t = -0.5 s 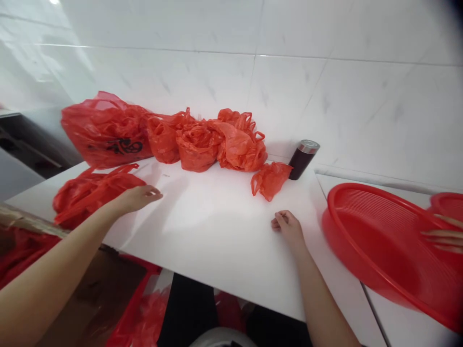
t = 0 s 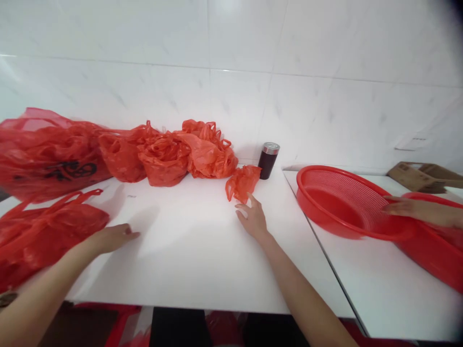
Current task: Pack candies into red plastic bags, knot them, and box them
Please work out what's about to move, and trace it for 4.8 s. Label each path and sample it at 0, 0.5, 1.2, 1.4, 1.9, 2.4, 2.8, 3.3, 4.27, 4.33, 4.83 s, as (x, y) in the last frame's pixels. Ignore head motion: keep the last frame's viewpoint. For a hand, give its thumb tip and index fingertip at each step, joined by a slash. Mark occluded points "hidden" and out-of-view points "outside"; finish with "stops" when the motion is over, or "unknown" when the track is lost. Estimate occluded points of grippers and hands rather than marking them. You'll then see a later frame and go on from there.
red plastic bag: (243, 183) (241, 215) (237, 257) (226, 256) (230, 270) (242, 286) (239, 294) (244, 297) (233, 271) (225, 259) (206, 232)
large red plastic colander: (434, 239) (434, 239) (434, 239) (434, 239) (434, 239) (360, 235) (331, 227) stops
handful of wrapped candies: hidden (358, 246) (358, 246) (358, 246) (358, 246) (358, 246) (301, 217) (292, 215) (239, 264) (227, 245) (198, 272)
left hand: (140, 231)/(129, 234) (221, 220)/(224, 218) (207, 240)/(206, 249) (214, 237)/(206, 253) (179, 236)/(187, 231) (192, 241)/(199, 239) (190, 251)/(197, 247) (193, 251)/(199, 247) (201, 238)/(212, 234) (197, 236)/(209, 232) (150, 224)/(161, 220)
right hand: (239, 211)/(239, 206) (272, 205)/(276, 205) (280, 252)/(274, 243) (256, 256)/(253, 267) (340, 271)/(306, 245) (315, 208)/(312, 198) (291, 221)/(295, 202) (285, 223)/(283, 205) (235, 270)/(226, 256) (231, 269)/(220, 257) (266, 246)/(241, 217)

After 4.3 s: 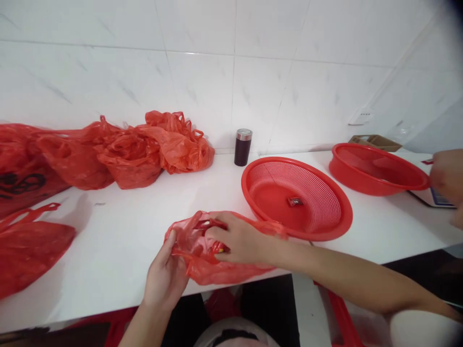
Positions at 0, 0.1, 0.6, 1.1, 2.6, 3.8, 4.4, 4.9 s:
red plastic bag: (217, 255) (209, 247) (184, 226) (194, 239) (182, 228) (174, 249) (167, 272) (172, 302)
handful of wrapped candies: (216, 246) (205, 232) (172, 261) (172, 261) (172, 261) (172, 261) (172, 261) hidden
dark red wrapped candy: (294, 201) (294, 201) hidden hidden hidden (165, 272) (165, 272) hidden
left hand: (178, 231)/(189, 226) (174, 230)/(186, 224) (119, 229)/(130, 222) (147, 242)/(144, 265) unknown
right hand: (215, 253)/(205, 242) (213, 254)/(201, 246) (241, 226)/(215, 205) unknown

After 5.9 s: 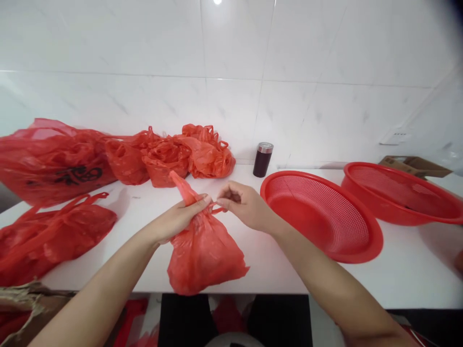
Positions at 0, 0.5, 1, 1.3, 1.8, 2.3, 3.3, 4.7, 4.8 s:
red plastic bag: (205, 251) (205, 245) (214, 249) (210, 252) (207, 243) (207, 245) (213, 232) (216, 221) (212, 230)
left hand: (212, 198)/(211, 210) (206, 217)/(213, 220) (209, 221)/(213, 217) (211, 224)/(219, 210) (204, 220)/(206, 219) (193, 213)/(198, 216) (194, 217)/(195, 221) (182, 215)/(179, 217) (192, 207)/(191, 202)
right hand: (217, 200)/(220, 200) (209, 218)/(208, 210) (215, 218)/(206, 212) (221, 223)/(215, 222) (217, 222)/(218, 219) (232, 210)/(223, 211) (230, 213)/(229, 220) (241, 206)/(238, 212) (240, 207)/(238, 211)

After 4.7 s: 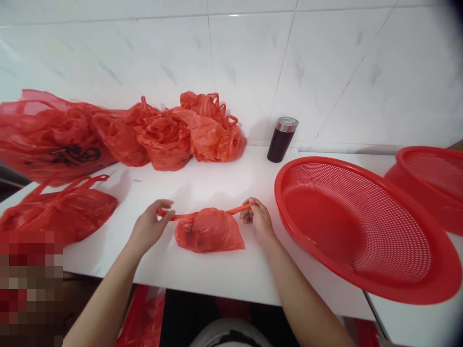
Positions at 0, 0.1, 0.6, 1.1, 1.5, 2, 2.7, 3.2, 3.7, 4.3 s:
red plastic bag: (210, 231) (210, 231) (211, 239) (195, 232) (99, 225) (78, 231) (88, 227) stops
large red plastic colander: (362, 227) (362, 227) (362, 227) (362, 227) (362, 227) (362, 227) (362, 227) (362, 227) (372, 246) hidden
left hand: (178, 209)/(176, 209) (189, 200)/(189, 193) (204, 220)/(204, 220) (193, 214)/(192, 214) (112, 200)/(113, 204) (91, 217)/(84, 209) (183, 241)/(182, 223) (177, 246)/(188, 236) (184, 246)/(186, 226) (184, 243)/(185, 223)
right hand: (249, 200)/(245, 208) (247, 202)/(244, 206) (243, 205)/(242, 200) (228, 217)/(230, 220) (228, 219)/(231, 222) (228, 220)/(231, 223) (249, 292)/(244, 289) (425, 196)/outside (394, 212)/(395, 197) outside/(442, 233)

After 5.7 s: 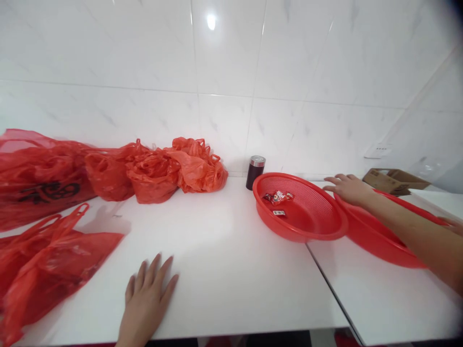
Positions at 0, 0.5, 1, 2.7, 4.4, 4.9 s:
red bag stuffed with spare bags: (200, 171) (200, 171) (200, 171) (200, 171) (200, 171) (201, 185)
empty red plastic bag: hidden (191, 168) (197, 235) (193, 305) hidden hidden
crumpled red plastic bag: hidden hidden hidden (165, 212) hidden (221, 263)
bunch of crumpled red plastic bags: hidden hidden (198, 149) (234, 157) (227, 159) (232, 171)
left hand: (171, 278)/(168, 259) (169, 279)/(169, 261) (167, 258)/(180, 249) (159, 211)/(160, 212) unknown
right hand: (333, 189)/(321, 191) (204, 171)/(203, 166) (210, 267)/(201, 264) (236, 175)/(236, 166) (222, 166)/(224, 153) (202, 186)/(206, 186)

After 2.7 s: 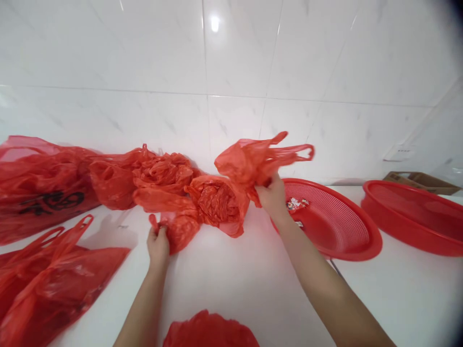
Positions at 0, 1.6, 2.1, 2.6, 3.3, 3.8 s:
red bag stuffed with spare bags: (219, 202) (219, 202) (211, 191) (214, 179) (209, 184) (209, 184)
empty red plastic bag: (210, 332) hidden hidden hidden (225, 286) (240, 272)
crumpled red plastic bag: (175, 222) hidden (238, 282) (220, 255) (199, 227) (183, 227)
bunch of crumpled red plastic bags: (250, 162) (240, 163) (245, 176) stops
right hand: (253, 183)/(252, 172) (236, 172)/(238, 157) (213, 193)/(217, 192) (220, 158)/(220, 159) (219, 288)/(217, 252) (260, 271)/(255, 270)

